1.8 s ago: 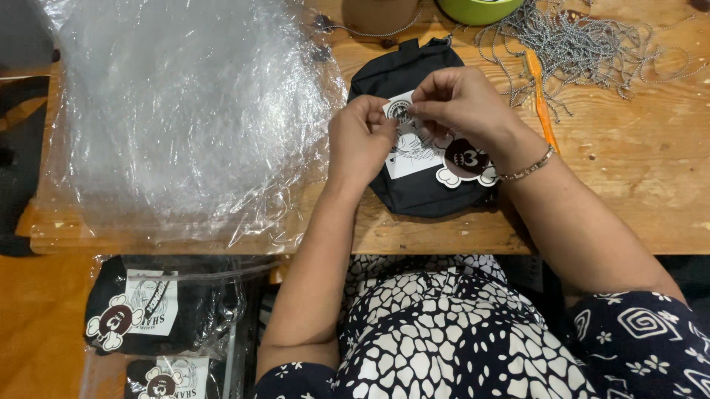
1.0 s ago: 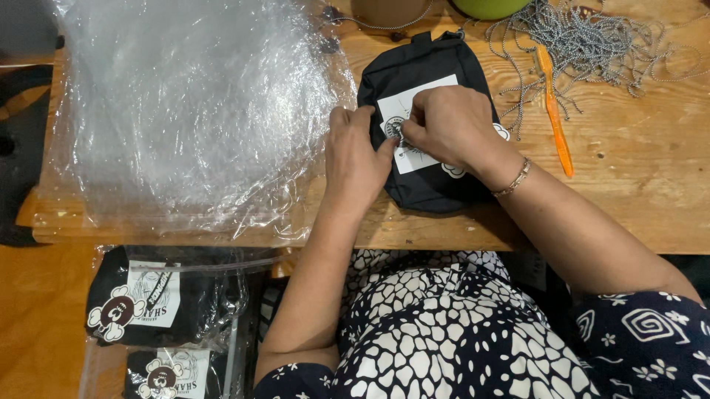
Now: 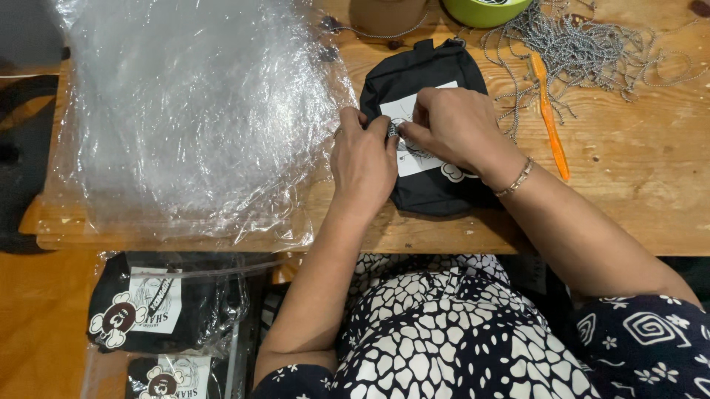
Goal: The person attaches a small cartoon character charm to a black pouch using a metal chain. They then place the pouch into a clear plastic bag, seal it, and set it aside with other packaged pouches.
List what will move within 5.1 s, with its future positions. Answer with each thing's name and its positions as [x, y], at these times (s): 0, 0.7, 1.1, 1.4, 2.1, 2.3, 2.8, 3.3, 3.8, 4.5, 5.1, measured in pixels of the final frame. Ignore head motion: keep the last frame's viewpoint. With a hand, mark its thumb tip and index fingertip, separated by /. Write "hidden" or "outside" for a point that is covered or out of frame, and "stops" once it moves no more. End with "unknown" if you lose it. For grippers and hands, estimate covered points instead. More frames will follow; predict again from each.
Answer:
black pouch with white print and skull charm: [428, 129] [428, 129] [428, 129] [428, 129] [428, 129] [428, 129] [428, 129] [428, 129] [428, 129] [435, 122] [447, 152]
small white sticker with round black logo: [395, 130] [401, 129] [401, 129] [401, 129] [401, 129] [401, 129] [401, 129] [401, 129] [401, 129] [402, 115] [421, 135]
clear plastic bag: hidden [239, 127] [235, 126] [246, 130] [250, 130] [261, 126] [266, 132] [287, 129] [296, 127] [299, 126] [302, 129]
left hand: [393, 141]/[387, 124] [307, 169]/[299, 150] [319, 139]/[314, 135] [332, 114]/[333, 97] [346, 162]/[308, 114] [324, 150]/[307, 135] [310, 110]/[301, 87] [413, 113]/[389, 95] [365, 112]/[367, 123] [342, 89]/[344, 87] [351, 89]/[344, 73]
right hand: [413, 124]/[422, 123] [416, 153]/[425, 138] [455, 146]/[462, 131] [483, 122]/[492, 109] [347, 131]/[349, 122] [354, 110]/[350, 102] [346, 139]/[368, 155] [384, 99]/[395, 102] [412, 107]/[407, 72] [442, 85]/[444, 24] [476, 99]/[489, 80]

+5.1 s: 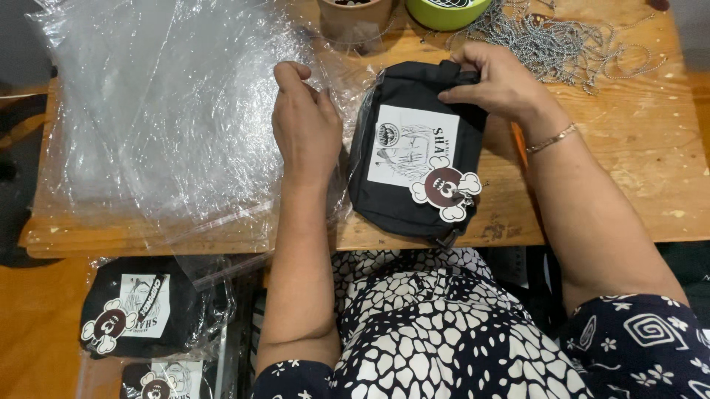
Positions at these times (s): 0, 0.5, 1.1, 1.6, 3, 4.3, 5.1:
black pouch with white print and skull charm: [417, 151] [486, 143] [467, 149] [442, 152] [431, 119] [435, 119] [427, 133]
small white sticker with round black logo: [387, 134] [452, 130] [432, 142] hidden [411, 98] [418, 92] [414, 106]
clear plastic bag: [272, 133] [293, 128] [314, 132] [320, 129] [322, 104] [321, 99] [317, 109]
left hand: [318, 93]/[308, 78] [368, 99]/[377, 92] [398, 82]/[409, 91] [423, 110]/[431, 83] [357, 181]/[360, 152] [366, 149]/[347, 141] [359, 150]/[343, 146]
right hand: [443, 99]/[453, 80] [515, 86]/[497, 65] [483, 91]/[462, 73] [457, 96]/[450, 26] [468, 76]/[466, 36] [491, 60]/[505, 49] [489, 92]/[499, 84]

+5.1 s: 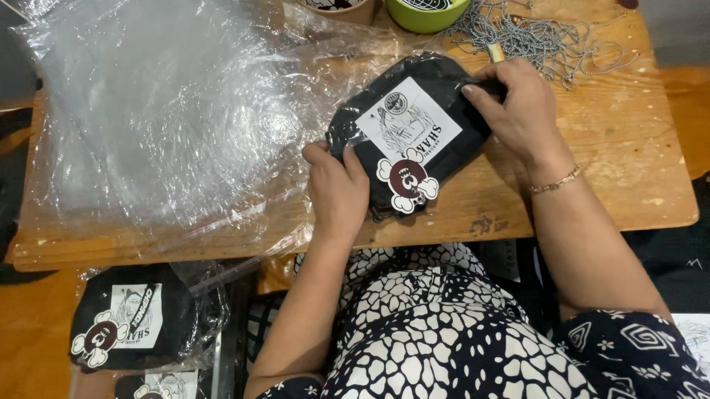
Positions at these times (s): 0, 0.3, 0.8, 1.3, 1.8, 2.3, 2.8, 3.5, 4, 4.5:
black pouch with white print and skull charm: [410, 131] [415, 135] [423, 133] [432, 111] [428, 109] [421, 116] [405, 120] [400, 122] [415, 113] [408, 109]
small white sticker with round black logo: [395, 104] [400, 111] [398, 111] [409, 85] [402, 84] hidden hidden [373, 105] hidden hidden
clear plastic bag: [302, 111] [304, 113] [310, 111] [318, 101] [317, 110] [308, 114] [311, 105] [314, 100] [312, 106] [310, 106]
left hand: [345, 150]/[329, 147] [343, 159]/[330, 154] [363, 172]/[347, 162] [371, 174]/[373, 153] [387, 170]/[398, 182] [419, 89]/[390, 40] [434, 89]/[411, 65] [433, 73]/[440, 58] [399, 71]/[375, 43] [415, 103]/[381, 70]
right hand: [469, 89]/[478, 81] [467, 122]/[508, 66] [468, 121]/[483, 70] [477, 87]/[481, 78] [443, 118]/[452, 83] [444, 133]/[450, 87] [429, 144]/[437, 94] [429, 154]/[441, 118] [431, 137]/[436, 97] [427, 113]/[421, 84]

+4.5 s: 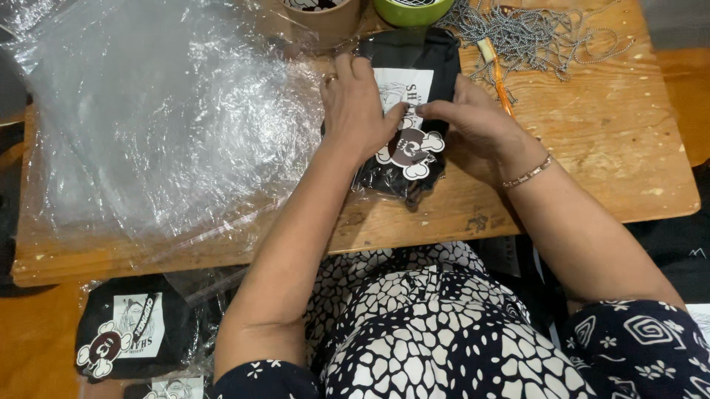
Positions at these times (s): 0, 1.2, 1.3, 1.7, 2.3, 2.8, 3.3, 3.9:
black pouch with white print and skull charm: [394, 111] [399, 114] [397, 113] [395, 113] [394, 113] [390, 126] [385, 141] [382, 143]
clear plastic bag: [297, 111] [297, 123] [295, 124] [298, 124] [298, 130] [304, 137] [317, 144] [326, 140]
left hand: [404, 103]/[367, 71] [384, 143]/[372, 121] [394, 155]/[405, 115] [386, 163]/[392, 147] [393, 166]/[390, 159] [372, 64]/[374, 47] [352, 67]/[368, 69] [406, 39]/[388, 62]
right hand: [413, 114]/[406, 84] [428, 131]/[429, 84] [427, 131]/[428, 79] [425, 128]/[432, 77] [418, 129]/[423, 80] [428, 125]/[423, 109] [428, 137]/[412, 118] [420, 139]/[409, 112]

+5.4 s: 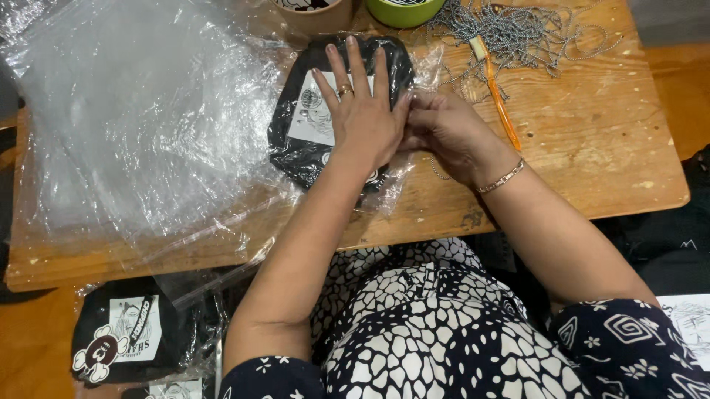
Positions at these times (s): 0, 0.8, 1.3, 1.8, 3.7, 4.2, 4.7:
black pouch with white print and skull charm: [342, 116] [339, 117] [370, 106] [390, 109] [360, 95] [364, 107] [368, 118]
small white sticker with round black logo: [309, 99] [310, 100] [323, 123] [339, 153] [365, 161] [377, 170] [390, 179]
clear plastic bag: [333, 120] [332, 121] [359, 109] [383, 100] [357, 84] [362, 90] [367, 96]
left hand: [410, 92]/[379, 47] [409, 109]/[395, 68] [372, 81]/[365, 9] [395, 16]/outside [267, 8]/[261, 1] unknown
right hand: [402, 127]/[401, 120] [410, 108]/[412, 96] [428, 71]/[424, 44] [441, 33]/[453, 32] [433, 22]/[441, 8] unknown

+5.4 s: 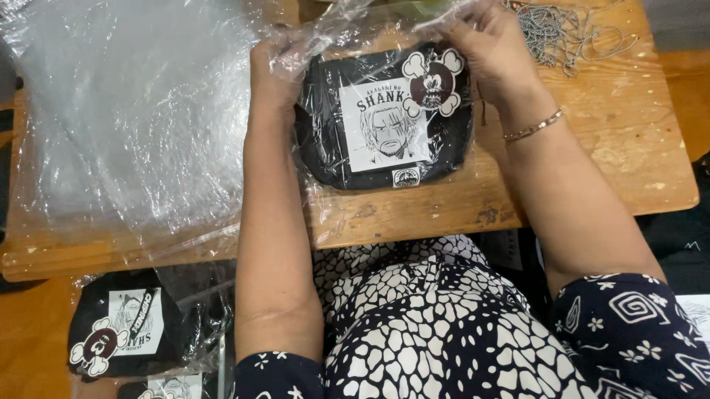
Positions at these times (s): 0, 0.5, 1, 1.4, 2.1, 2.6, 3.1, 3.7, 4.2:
black pouch with white print and skull charm: [384, 117] [383, 129] [393, 140] [393, 151] [384, 147] [372, 138] [371, 108] [433, 64] [397, 58]
small white sticker with round black logo: [406, 177] [411, 187] [421, 196] [418, 210] [403, 208] [389, 200] [399, 179] [474, 132] [423, 108]
clear plastic bag: [384, 94] [383, 101] [390, 108] [390, 116] [384, 114] [370, 116] [371, 102] [433, 64] [397, 58]
left hand: [314, 43]/[311, 41] [310, 48]/[307, 46] [309, 61]/[307, 53] [299, 56]/[288, 61] [295, 66]/[271, 45] [280, 47]/[261, 39] [272, 56]/[265, 34] [282, 26]/[320, 48] [313, 55]/[309, 55]
right hand: [432, 20]/[435, 25] [431, 28]/[440, 28] [449, 32]/[458, 37] [457, 33]/[461, 42] [477, 35]/[503, 30] [468, 75]/[476, 94] [450, 90]/[455, 53] [542, 1]/[559, 2] [469, 34]/[475, 50]

